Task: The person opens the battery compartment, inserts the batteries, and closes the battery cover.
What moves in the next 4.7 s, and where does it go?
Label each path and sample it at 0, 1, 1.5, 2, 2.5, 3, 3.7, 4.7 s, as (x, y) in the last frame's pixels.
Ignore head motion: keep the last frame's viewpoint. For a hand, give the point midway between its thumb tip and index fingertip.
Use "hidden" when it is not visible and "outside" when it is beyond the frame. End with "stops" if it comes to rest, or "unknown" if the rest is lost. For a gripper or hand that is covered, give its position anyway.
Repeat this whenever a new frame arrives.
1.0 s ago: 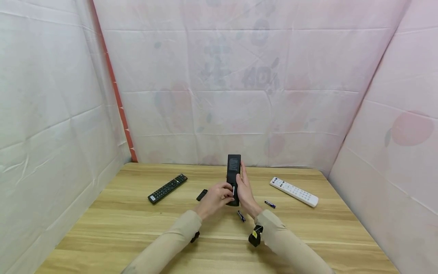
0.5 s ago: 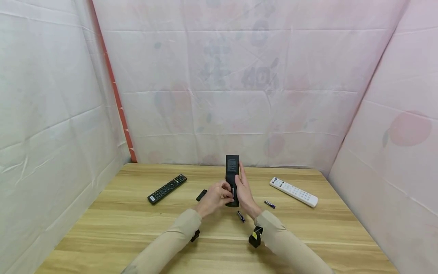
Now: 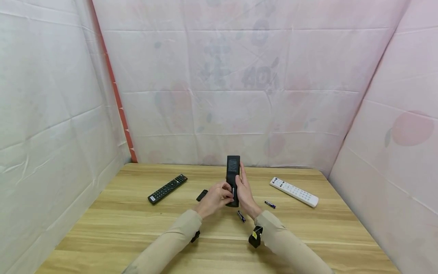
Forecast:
black battery cover: (202, 195) (202, 195) (202, 195) (205, 194) (205, 196) (204, 200) (204, 181) (206, 183)
left hand: (241, 203) (231, 194) (218, 189) (206, 201) (205, 205) (207, 205) (213, 192) (217, 192)

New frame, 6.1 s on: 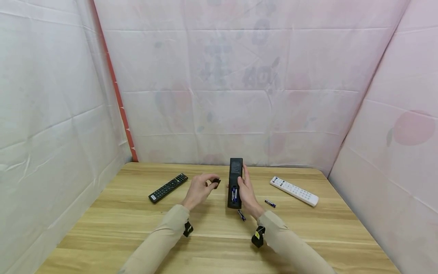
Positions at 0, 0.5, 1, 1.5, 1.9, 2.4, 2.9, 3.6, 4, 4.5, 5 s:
black remote with white buttons: (235, 183) (233, 183) (233, 183) (233, 182) (234, 183) (234, 182) (233, 184) (232, 183) (231, 183) (226, 180) (224, 175)
black battery cover: (216, 183) (224, 188) (231, 193) (231, 193) (232, 194) (232, 194) (232, 195) (232, 195) (230, 194) (229, 192) hidden
left hand: (226, 183) (232, 186) (239, 192) (239, 193) (240, 194) (241, 195) (240, 196) (239, 195) (236, 194) (229, 190) (221, 191)
right hand: (250, 171) (249, 172) (249, 171) (249, 171) (249, 171) (250, 171) (248, 172) (248, 171) (245, 171) (235, 169) (227, 173)

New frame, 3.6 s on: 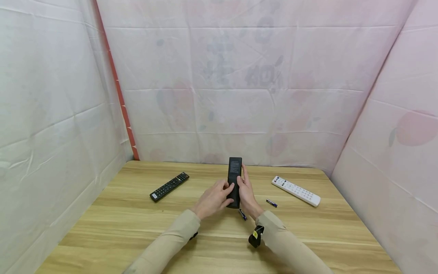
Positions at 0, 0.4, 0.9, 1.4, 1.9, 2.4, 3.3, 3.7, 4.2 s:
black remote with white buttons: (234, 182) (232, 182) (228, 179) (226, 174) (226, 185) (228, 186) (229, 183) stops
left hand: (241, 195) (237, 193) (231, 190) (222, 190) (220, 193) (220, 197) (219, 200) (221, 201) (223, 201)
right hand: (250, 170) (247, 170) (237, 169) (228, 172) (224, 186) (225, 190) (228, 187) (229, 185) (240, 185)

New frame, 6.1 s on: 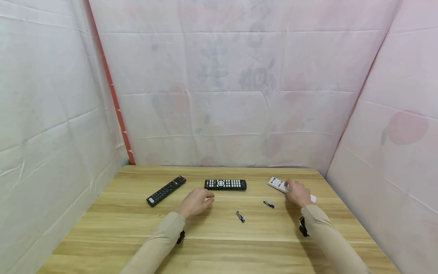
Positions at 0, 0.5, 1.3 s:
white remote: (292, 190) (285, 191) (262, 177)
right hand: (296, 191) (289, 191) (265, 171)

